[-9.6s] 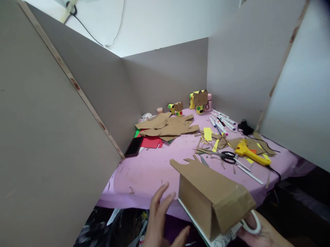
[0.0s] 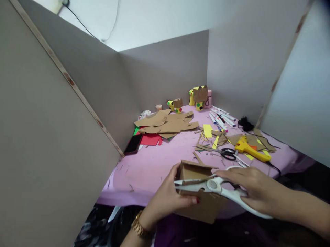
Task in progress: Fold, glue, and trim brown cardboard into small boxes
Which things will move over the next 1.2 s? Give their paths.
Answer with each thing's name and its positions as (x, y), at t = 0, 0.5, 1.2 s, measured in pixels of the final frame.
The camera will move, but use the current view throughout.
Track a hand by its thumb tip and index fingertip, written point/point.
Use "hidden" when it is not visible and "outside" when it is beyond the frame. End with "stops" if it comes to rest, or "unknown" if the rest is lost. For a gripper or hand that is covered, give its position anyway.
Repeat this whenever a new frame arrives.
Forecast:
brown cardboard box: (200, 193) (179, 165) (177, 171)
large white-handled scissors: (219, 187) (219, 160) (215, 170)
left hand: (200, 204)/(190, 166) (180, 165)/(168, 150) (176, 181)/(163, 170)
right hand: (237, 193)/(212, 180) (213, 165)/(207, 162) (208, 178)/(200, 168)

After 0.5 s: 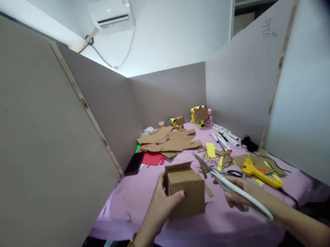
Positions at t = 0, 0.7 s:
brown cardboard box: (185, 191) (182, 198)
large white-handled scissors: (227, 185) (224, 198)
left hand: (185, 191)/(173, 171) (181, 209)/(167, 196)
right hand: (221, 192)/(214, 188) (216, 209)/(207, 194)

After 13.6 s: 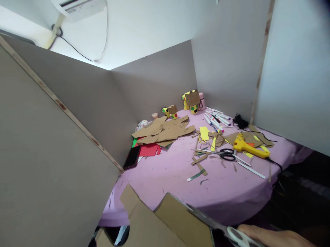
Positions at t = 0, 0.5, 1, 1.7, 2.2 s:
brown cardboard box: hidden hidden (155, 190) (174, 194) (175, 194)
large white-handled scissors: hidden hidden (228, 196) (211, 194) (211, 190)

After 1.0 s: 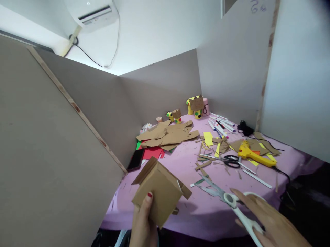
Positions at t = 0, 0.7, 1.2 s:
brown cardboard box: (160, 192) (178, 197) (179, 198)
large white-handled scissors: (233, 204) (216, 200) (216, 196)
left hand: (154, 188)/(148, 180) (167, 192)/(166, 186) (170, 194)/(168, 186)
right hand: (242, 223)/(230, 196) (210, 219)/(206, 199) (204, 214)/(205, 192)

